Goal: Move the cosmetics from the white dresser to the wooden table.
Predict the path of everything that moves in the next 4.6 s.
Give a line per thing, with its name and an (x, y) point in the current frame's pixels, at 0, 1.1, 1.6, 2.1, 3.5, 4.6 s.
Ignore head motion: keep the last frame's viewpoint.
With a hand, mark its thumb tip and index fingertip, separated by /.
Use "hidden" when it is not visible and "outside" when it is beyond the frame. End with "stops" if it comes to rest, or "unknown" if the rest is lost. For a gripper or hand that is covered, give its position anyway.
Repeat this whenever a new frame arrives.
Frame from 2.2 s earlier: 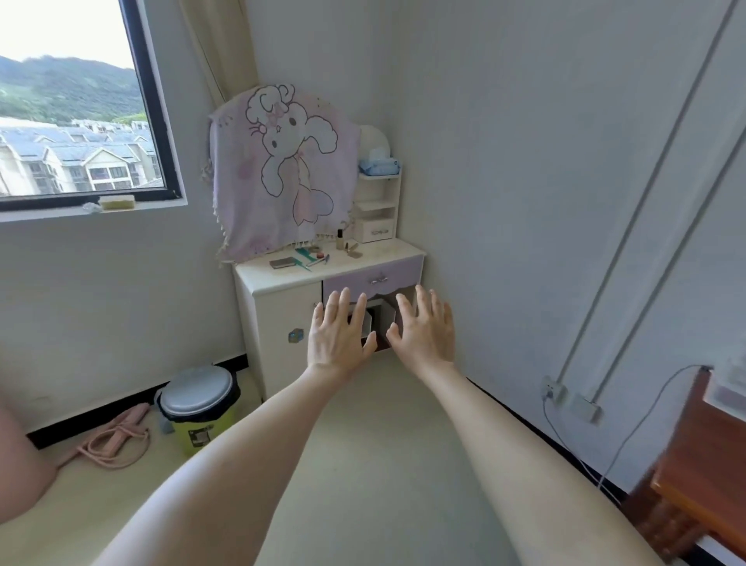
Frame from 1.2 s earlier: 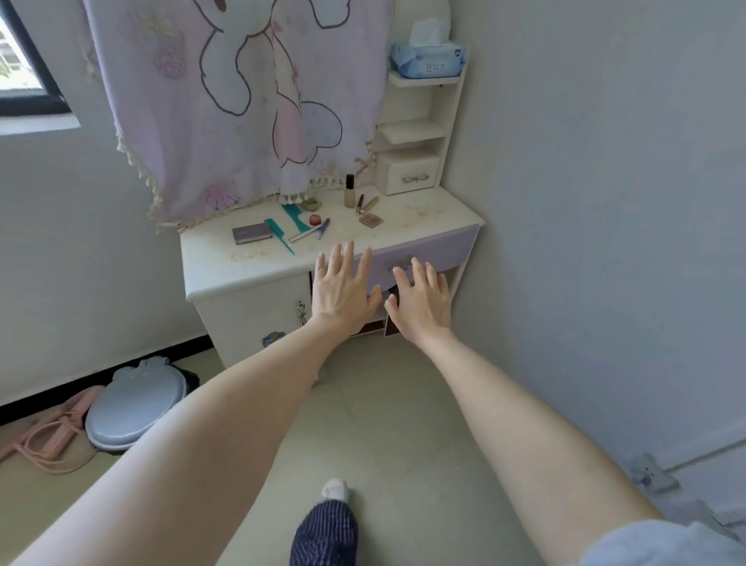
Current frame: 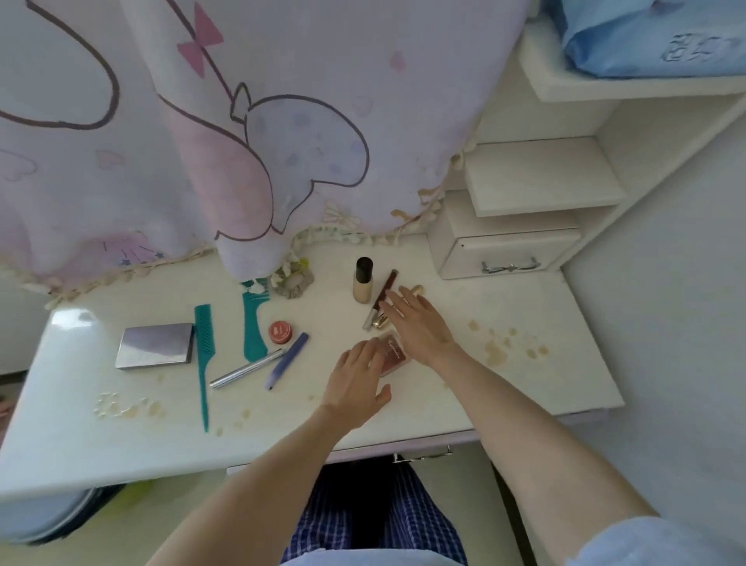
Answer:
small pink makeup palette: (392, 354) (400, 347) (474, 393) outside hidden hidden
gold and brown cosmetic tubes: (384, 301) (424, 306) (520, 392) outside hidden hidden
left hand: (387, 383)/(383, 341) (383, 388)/(389, 329) (472, 408)/(495, 367) outside unknown
right hand: (401, 325)/(383, 294) (445, 312)/(441, 301) (517, 407)/(528, 415) outside unknown

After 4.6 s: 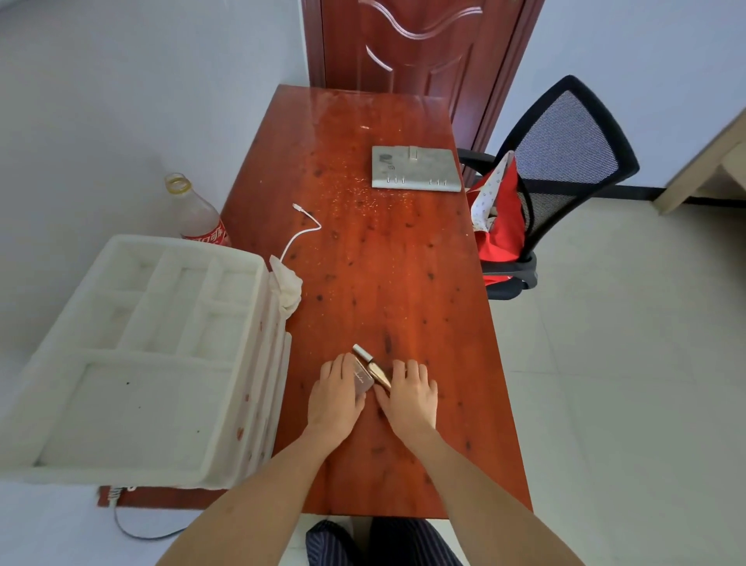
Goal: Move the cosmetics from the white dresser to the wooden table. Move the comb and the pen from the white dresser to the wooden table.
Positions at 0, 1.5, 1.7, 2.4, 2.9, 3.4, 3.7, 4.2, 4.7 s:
small pink makeup palette: (360, 377) hidden (346, 369) stops
left hand: (364, 384)/(351, 347) (374, 347)/(370, 308) (375, 323)/(362, 274) unknown
right hand: (376, 408)/(393, 387) (388, 364)/(393, 341) (398, 322)/(403, 291) unknown

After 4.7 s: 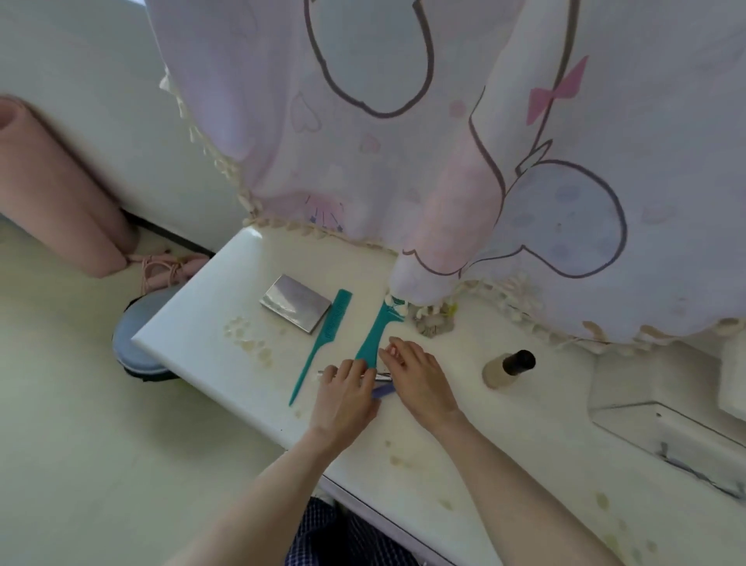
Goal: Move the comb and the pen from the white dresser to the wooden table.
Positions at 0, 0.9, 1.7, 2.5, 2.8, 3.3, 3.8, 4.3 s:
blue and silver pens: (381, 385) (391, 372) (428, 387) hidden hidden hidden hidden hidden
left hand: (369, 415)/(364, 387) (368, 383)/(369, 369) (440, 387)/(396, 383) unknown
right hand: (396, 390)/(386, 359) (421, 342)/(425, 340) (523, 433)/(540, 425) unknown

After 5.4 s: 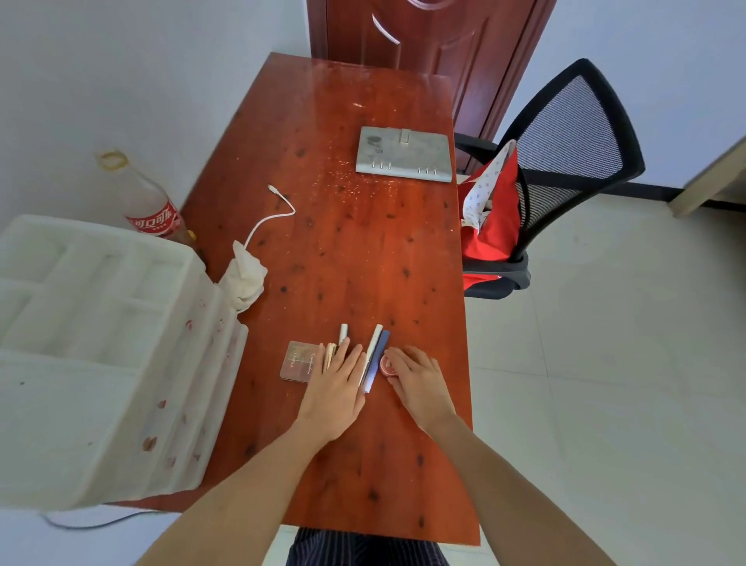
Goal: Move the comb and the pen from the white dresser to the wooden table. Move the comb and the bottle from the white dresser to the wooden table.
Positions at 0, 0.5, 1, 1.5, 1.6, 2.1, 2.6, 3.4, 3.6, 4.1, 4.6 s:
left hand: (355, 401)/(354, 364) (345, 393)/(342, 364) (350, 353)/(332, 311) outside unknown
right hand: (392, 383)/(390, 359) (367, 384)/(371, 357) (381, 329)/(382, 294) (159, 393)/(104, 252) unknown

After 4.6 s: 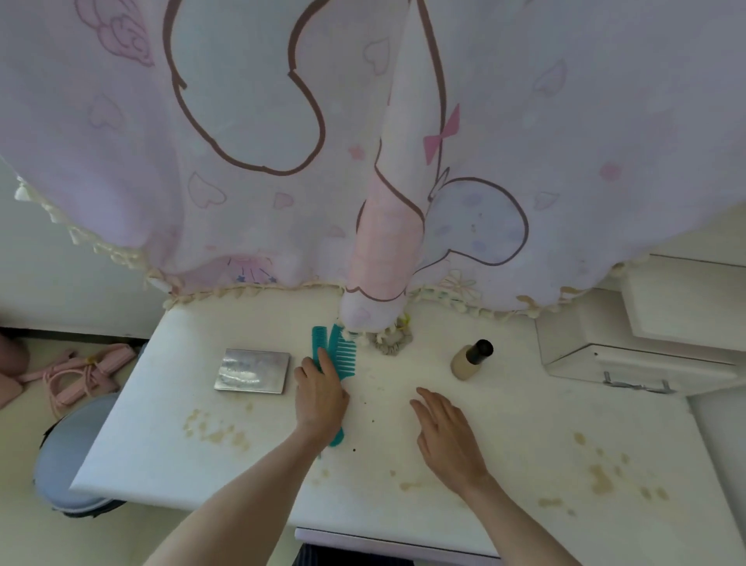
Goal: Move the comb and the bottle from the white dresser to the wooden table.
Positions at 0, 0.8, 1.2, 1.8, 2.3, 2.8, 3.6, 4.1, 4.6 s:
pair of teal combs: (333, 371) (335, 372) (397, 384) outside hidden hidden hidden hidden hidden
foundation bottle with black cap: (471, 359) (473, 358) (516, 375) outside hidden hidden hidden hidden hidden
left hand: (335, 395)/(320, 359) (322, 397)/(320, 389) (403, 397)/(386, 392) outside unknown
right hand: (426, 429)/(416, 406) (451, 365)/(455, 355) (495, 377)/(496, 375) outside unknown

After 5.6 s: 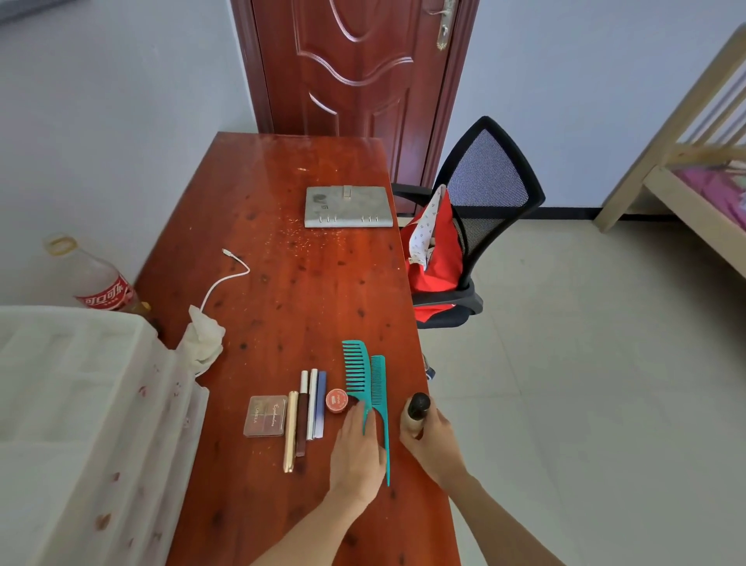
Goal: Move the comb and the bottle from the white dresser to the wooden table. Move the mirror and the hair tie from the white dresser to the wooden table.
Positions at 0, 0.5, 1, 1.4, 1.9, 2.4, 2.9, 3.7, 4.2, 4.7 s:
pair of teal combs: (368, 394) (368, 396) (359, 431) (359, 431) hidden hidden hidden hidden hidden hidden
foundation bottle with black cap: (415, 414) (400, 389) (399, 399) (399, 399) hidden hidden hidden hidden hidden hidden
left hand: (382, 433)/(372, 395) (379, 443)/(374, 398) (366, 389)/(357, 334) (323, 331)/(303, 258) outside unknown
right hand: (398, 421)/(408, 399) (378, 401)/(395, 379) (399, 375)/(429, 330) (363, 292)/(377, 228) (126, 478)/(101, 315) unknown

